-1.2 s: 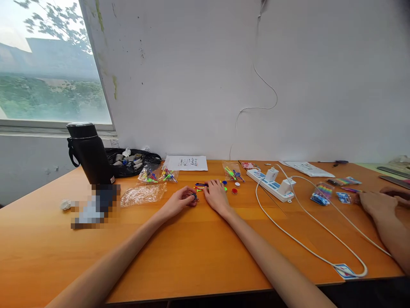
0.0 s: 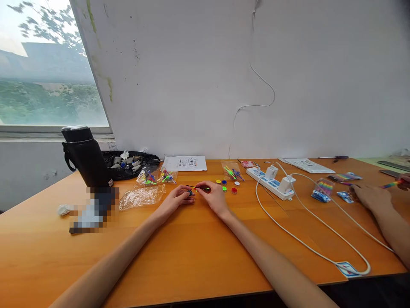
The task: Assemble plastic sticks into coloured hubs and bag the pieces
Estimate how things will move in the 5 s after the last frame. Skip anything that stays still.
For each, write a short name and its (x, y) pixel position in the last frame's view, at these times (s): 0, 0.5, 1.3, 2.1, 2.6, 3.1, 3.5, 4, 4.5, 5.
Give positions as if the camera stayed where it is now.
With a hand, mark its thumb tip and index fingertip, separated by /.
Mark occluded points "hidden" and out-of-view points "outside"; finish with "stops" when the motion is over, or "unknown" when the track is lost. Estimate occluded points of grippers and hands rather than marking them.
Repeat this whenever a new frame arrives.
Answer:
black round hub: (190, 193) (188, 189) (185, 186) (188, 189) (139, 218) stops
black plastic arrow stick: (199, 188) (188, 187) (185, 185) (189, 189) (138, 219) stops
green round hub: (224, 188) (224, 188) (224, 188) (224, 188) (224, 188) (224, 188) (224, 188) (223, 189) (193, 194) (190, 194)
left hand: (191, 191)/(191, 190) (190, 190)/(191, 185) (188, 187)/(187, 183) (190, 187)/(193, 184) (145, 213)/(144, 213) (140, 213)/(137, 211) (172, 192)/(172, 195) (196, 202)/(198, 204) (197, 195)/(197, 191) (195, 193)/(194, 192)
right hand: (198, 189)/(196, 187) (194, 189)/(193, 187) (189, 193)/(190, 197) (193, 196)/(191, 200) (195, 195)/(194, 199) (195, 196)/(194, 199) (198, 195)/(197, 197) (223, 188)/(223, 186) (197, 195)/(194, 192) (217, 188)/(214, 187)

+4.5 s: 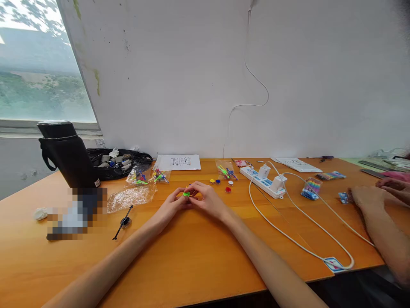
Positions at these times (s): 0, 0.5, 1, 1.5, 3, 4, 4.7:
green round hub: (186, 194) (184, 194) (184, 194) (186, 193) (197, 197) hidden hidden
green plastic arrow stick: (203, 188) (203, 188) (199, 187) (189, 181) (196, 199) (163, 199) (147, 212)
left hand: (191, 196)/(191, 192) (189, 194)/(188, 193) (189, 193)/(188, 192) (190, 195)/(191, 187) (193, 198)/(195, 193) (164, 205)/(162, 208) (150, 216)/(149, 212)
right hand: (191, 196)/(188, 192) (212, 188)/(208, 186) (210, 189)/(207, 189) (197, 190)/(197, 189) (197, 184)/(196, 182) (201, 188)/(197, 187) (209, 188)/(206, 189)

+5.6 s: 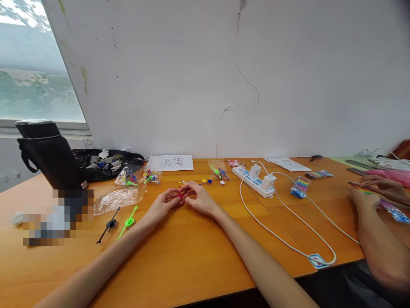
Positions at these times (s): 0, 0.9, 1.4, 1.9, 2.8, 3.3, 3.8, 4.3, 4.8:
red round hub: (182, 195) (176, 192) (178, 192) (177, 190) (176, 188) (178, 190) (178, 191) (175, 186) (146, 196)
red plastic arrow stick: hidden (186, 189) (176, 187) (173, 187) (175, 186) (175, 188) (176, 188) (174, 186) (145, 197)
left hand: (185, 198)/(184, 193) (180, 194)/(180, 190) (180, 196)/(181, 191) (179, 192)/(181, 187) (180, 192)/(181, 185) (179, 191)/(183, 187) (180, 193)/(185, 187) (173, 184)/(177, 182) (146, 195)/(152, 192)
right hand: (187, 198)/(181, 193) (191, 189)/(191, 191) (182, 186)/(181, 187) (179, 190)/(181, 190) (180, 191)/(184, 188) (178, 193)/(173, 187) (178, 193)/(174, 190) (187, 183)/(183, 182) (191, 186)/(187, 185)

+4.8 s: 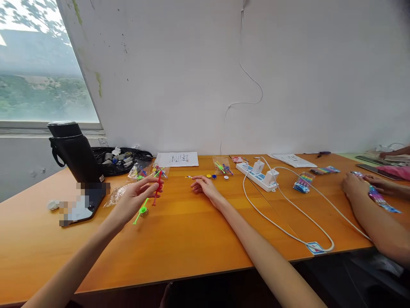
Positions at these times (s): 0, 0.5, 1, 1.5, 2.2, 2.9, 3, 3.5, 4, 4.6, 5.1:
red round hub: (158, 187) (117, 210) hidden hidden (116, 213) stops
red plastic arrow stick: (158, 187) (115, 212) (118, 208) (122, 205) (114, 213) stops
blue round hub: (214, 176) (214, 176) (214, 176) (214, 176) (214, 176) (214, 176) (214, 176) (212, 174) (185, 186) (189, 190) (189, 189)
left hand: (159, 185)/(163, 184) (123, 207)/(122, 208) (121, 207)/(122, 207) (122, 208)/(119, 208) (117, 205)/(113, 206) (191, 190)/(189, 197) (191, 192)/(188, 201) (190, 193)/(189, 200) (187, 186)/(187, 185) (191, 189)/(191, 189) (192, 189)/(191, 190)
right hand: (197, 180)/(193, 179) (195, 182)/(192, 181) (195, 183)/(192, 181) (195, 184)/(191, 182) (195, 185)/(191, 183) (215, 174)/(211, 173) (219, 173)/(216, 172) (212, 174)/(212, 173) (186, 191)/(184, 183) (206, 178)/(205, 178) (205, 178)/(205, 179)

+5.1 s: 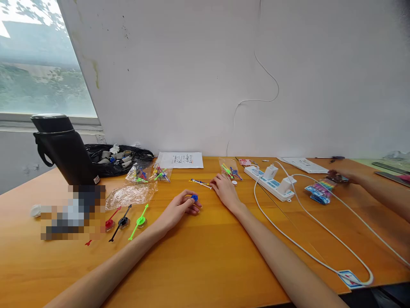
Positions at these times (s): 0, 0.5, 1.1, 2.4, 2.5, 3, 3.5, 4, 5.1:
blue round hub: (194, 198) (194, 197) (187, 191) (184, 187) (184, 186) (183, 185) (184, 187) (128, 188) hidden
blue plastic arrow stick: (202, 183) (203, 183) (195, 184) (185, 186) (185, 186) (184, 185) (185, 187) (129, 186) hidden
left hand: (198, 198)/(197, 198) (198, 197)/(198, 197) (189, 192)/(191, 187) (187, 188)/(187, 181) (187, 188)/(187, 180) (187, 187)/(187, 182) (187, 188)/(185, 184) (131, 194)/(131, 187) (166, 195)/(167, 193)
right hand: (211, 183)/(211, 184) (213, 181)/(213, 183) (203, 187)/(203, 184) (198, 192)/(195, 190) (198, 192)/(195, 190) (196, 194)/(192, 193) (196, 201)/(191, 200) (199, 197)/(195, 199) (205, 190)/(201, 191)

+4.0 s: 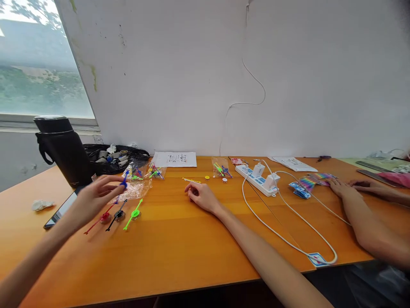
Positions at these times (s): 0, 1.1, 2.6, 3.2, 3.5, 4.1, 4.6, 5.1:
blue round hub: (124, 182) hidden (99, 214) stops
blue plastic arrow stick: (125, 181) hidden (102, 211) stops
yellow round hub: (207, 177) (207, 177) (184, 189) (183, 191) (184, 191) (183, 191) (181, 186) (182, 184)
yellow plastic arrow stick: (193, 180) (193, 180) (193, 180) (193, 180) (198, 177) (199, 177) (185, 174) (179, 183)
left hand: (127, 187)/(127, 182) (158, 187)/(159, 186) (188, 192)/(190, 185) (187, 194)/(190, 192) (187, 194)/(190, 193) (189, 194)/(190, 192) (185, 185)/(185, 183) (186, 188)/(187, 179)
right hand: (190, 192)/(186, 193) (197, 186)/(193, 186) (186, 193)/(182, 186) (203, 183)/(199, 181) (208, 182)/(206, 179) (209, 180)/(209, 181) (196, 179)/(195, 179) (189, 188)/(189, 187)

